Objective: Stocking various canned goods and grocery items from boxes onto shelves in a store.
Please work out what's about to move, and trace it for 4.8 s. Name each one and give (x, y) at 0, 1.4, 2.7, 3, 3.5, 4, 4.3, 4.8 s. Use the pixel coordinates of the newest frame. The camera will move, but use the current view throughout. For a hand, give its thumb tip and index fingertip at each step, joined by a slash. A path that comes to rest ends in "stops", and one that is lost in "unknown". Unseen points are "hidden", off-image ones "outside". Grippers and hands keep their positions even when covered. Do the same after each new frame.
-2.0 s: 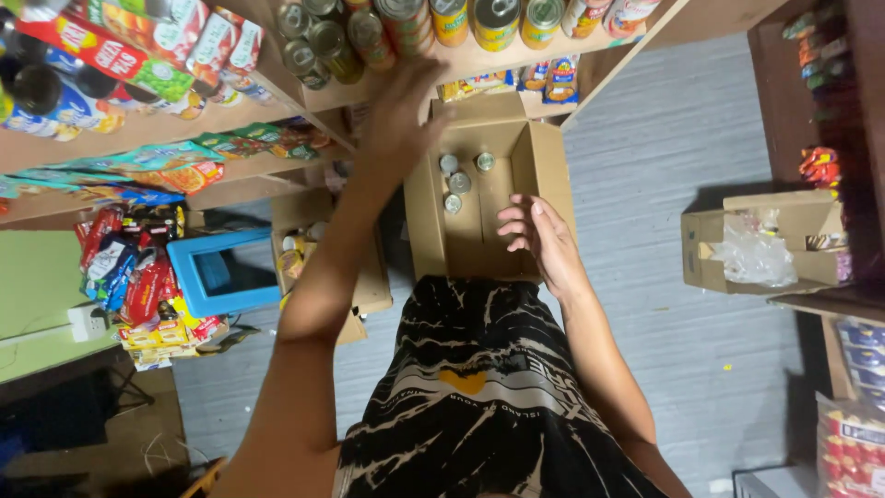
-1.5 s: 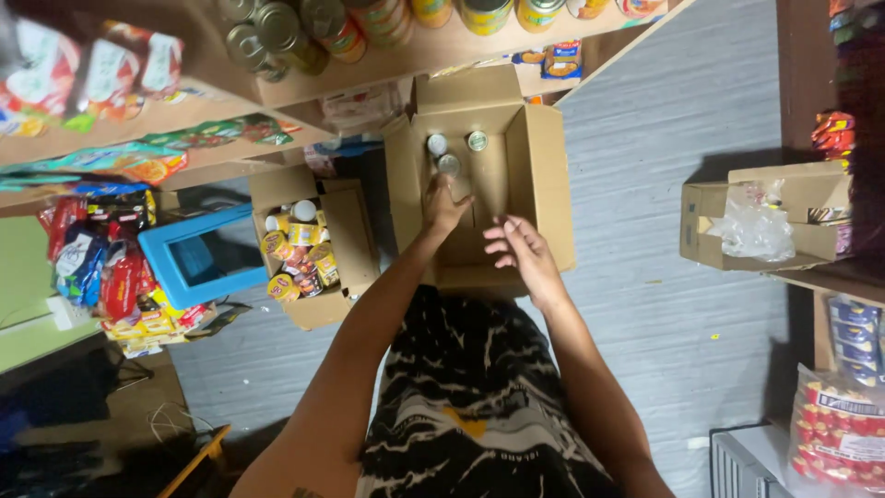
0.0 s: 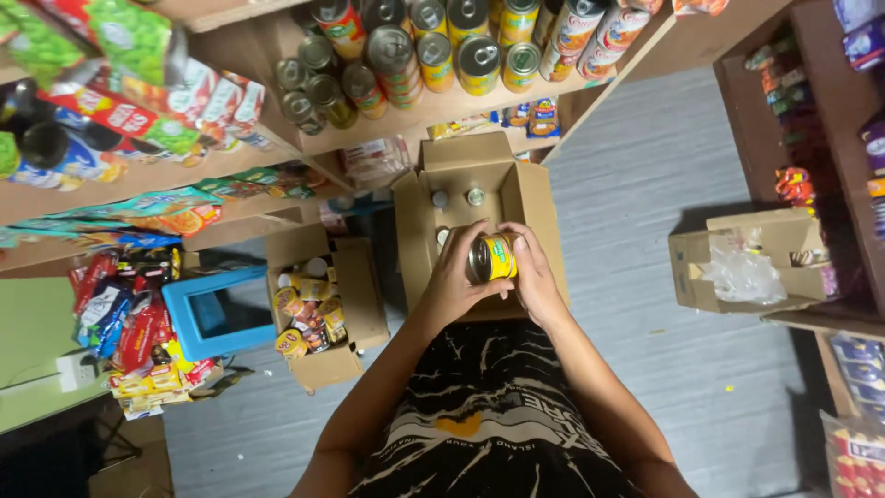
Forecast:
wide yellow can: (492, 259) (536, 258) (531, 259) (529, 259) (542, 252) (520, 241) (494, 201) outside
left hand: (513, 286)/(489, 226) (438, 82)/(481, 42) (445, 92)/(494, 57) (448, 95)/(498, 57) (496, 144)/(520, 84) (518, 282)/(549, 219) (488, 236)/(515, 175) (429, 27)/outside
right hand: (521, 238)/(500, 231) (569, 244)/(541, 236) (561, 239)/(532, 236) (558, 240)/(531, 236) (578, 240)/(545, 227) (544, 248)/(538, 217) (532, 246)/(531, 211) (528, 246)/(520, 226)

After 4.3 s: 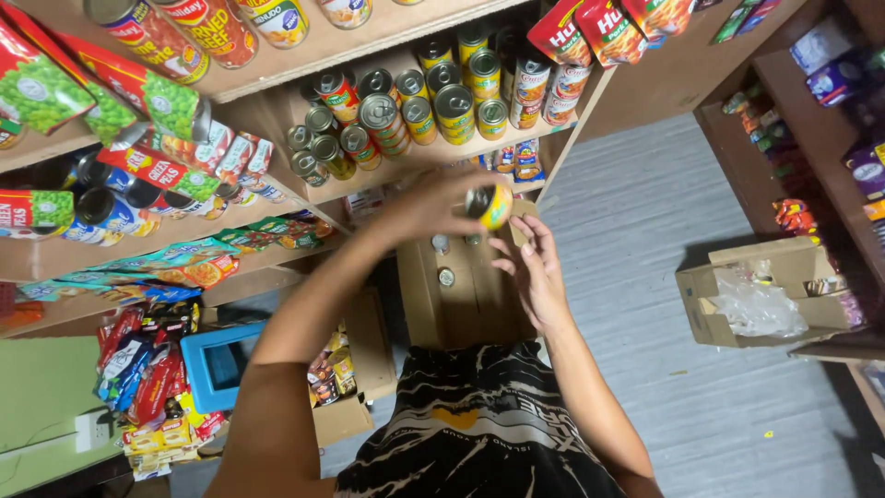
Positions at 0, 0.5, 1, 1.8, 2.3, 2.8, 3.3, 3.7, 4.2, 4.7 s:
wide yellow can: (489, 205) (445, 48) (448, 55) (451, 61) (455, 88) stops
small yellow can: (473, 238) (473, 238) (473, 238) (473, 238) (473, 238) (473, 238) (473, 238) (477, 248) (490, 237) (506, 253)
left hand: (485, 233)/(504, 181) (433, 77)/(454, 26) (434, 85)/(458, 45) (446, 79)/(462, 50) (435, 93)/(442, 57) (474, 266)/(469, 251) (488, 272)/(476, 257) (486, 260)/(470, 256) (490, 257)/(492, 250) (494, 277)/(497, 258)
right hand: (526, 245)/(524, 217) (523, 248)/(516, 232) (523, 250)/(515, 238) (520, 251)/(509, 239) (527, 255)/(519, 247) (518, 273)/(510, 268) (514, 284)/(509, 280) (527, 303)/(522, 301) (523, 289)/(522, 278) (526, 270)/(510, 270)

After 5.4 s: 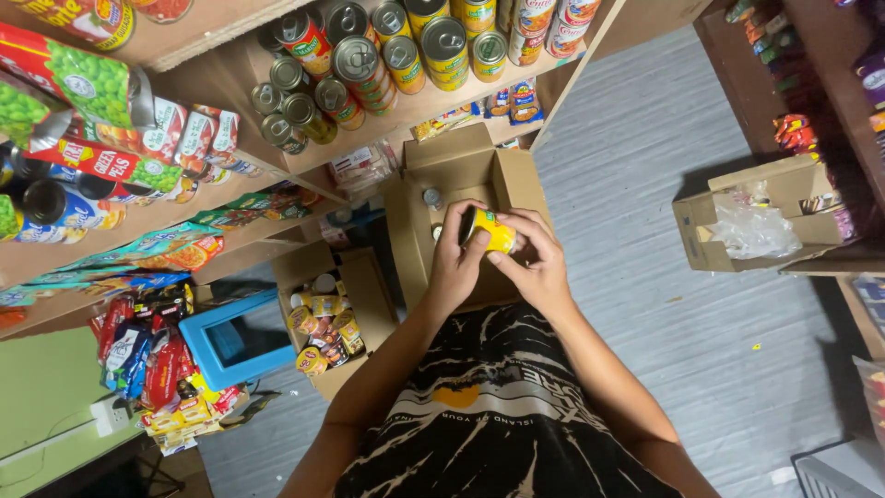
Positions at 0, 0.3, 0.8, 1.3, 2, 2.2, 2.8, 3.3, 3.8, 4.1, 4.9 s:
small yellow can: (489, 231) (491, 231) (495, 237) (496, 235) (496, 203) (495, 200) (479, 31) (477, 25) (477, 30) (480, 38) (480, 38)
left hand: (485, 229)/(481, 209) (488, 231)/(484, 210) (483, 234)/(484, 211) (485, 233)/(486, 212) (484, 218)/(482, 171) (480, 208)/(483, 168) (489, 50)/outside (479, 45)/(485, 1) (478, 85)/(477, 38) (468, 180)/(460, 151) (451, 229)/(443, 226)
right hand: (488, 258)/(500, 219) (493, 251)/(502, 222) (495, 253)/(502, 225) (503, 243)/(503, 223) (503, 227)/(515, 191) (500, 225)/(516, 185) (508, 219)/(525, 181) (506, 224)/(516, 186) (500, 230)/(503, 199) (493, 236)/(491, 211) (479, 265)/(475, 249)

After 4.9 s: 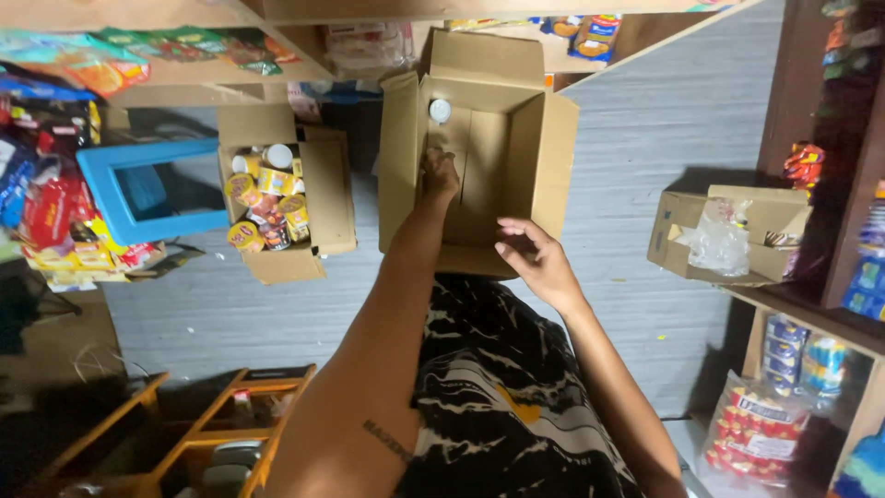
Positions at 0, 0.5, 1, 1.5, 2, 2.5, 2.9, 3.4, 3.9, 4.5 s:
small dark green can: (436, 155) (435, 154) (486, 223) (451, 230) (397, 206) (330, 207) (322, 205) (306, 210) (265, 188) hidden
left hand: (456, 159)/(447, 151) (449, 165)/(450, 162) (473, 232)/(469, 194) (435, 242)/(427, 189) (392, 236)/(375, 167) (366, 224)/(306, 168) (352, 218)/(288, 176) (305, 204)/(321, 165) (270, 186)/(305, 156) (267, 214)/(280, 180)
right hand: (499, 249)/(500, 225) (516, 272)/(514, 248) (498, 247)/(511, 201) (465, 256)/(476, 212) (434, 214)/(417, 195) (355, 230)/(363, 166) (343, 219)/(344, 153) (331, 228)/(295, 163) (302, 197)/(262, 118) outside

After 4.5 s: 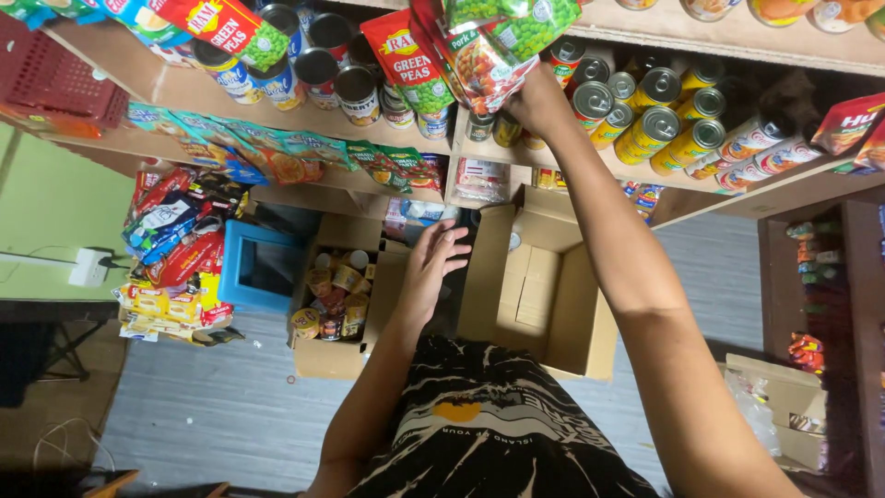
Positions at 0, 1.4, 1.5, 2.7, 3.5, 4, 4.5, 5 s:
blue 555 tuna can: (513, 241) (513, 241) (513, 241) (502, 244) (611, 285) (692, 249) (756, 92) (776, 97)
left hand: (448, 238)/(454, 223) (494, 277)/(490, 263) (510, 287)/(506, 272) (503, 247)/(499, 240) (581, 279)/(580, 262) (654, 250)/(663, 206) (744, 95)/(743, 67) (763, 109)/(769, 69)
right hand: (498, 98)/(504, 60) (535, 287)/(541, 269) (541, 308)/(546, 293) (574, 337)/(577, 322) (597, 311)/(621, 282) (641, 316)/(676, 284) (647, 334)/(661, 311) (655, 340)/(666, 324)

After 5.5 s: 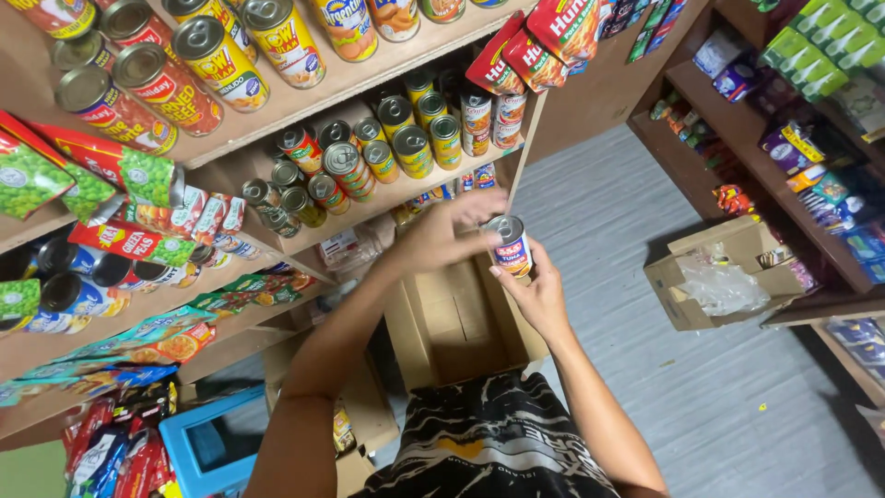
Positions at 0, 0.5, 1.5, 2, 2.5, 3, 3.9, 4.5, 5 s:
blue 555 tuna can: (509, 246) (513, 251) (518, 250) (451, 255) (276, 395) (198, 463) (329, 324) (503, 139) (504, 143)
white Century tuna can: (476, 111) (469, 102) (454, 68) (454, 123) stops
left hand: (492, 232)/(497, 189) (479, 106)/(468, 75) (461, 90)/(449, 55) (451, 275)/(429, 233) (260, 419)/(230, 387) (190, 493)/(149, 473) (330, 364)/(286, 320) (326, 353)/(308, 324) (329, 353)/(316, 326)
right hand: (494, 269)/(511, 236) (498, 271)/(514, 240) (504, 271)/(516, 247) (444, 280)/(447, 252) (316, 394)/(278, 360) (208, 475)/(172, 441) (317, 350)/(325, 309) (478, 151)/(498, 129) (487, 153)/(509, 131)

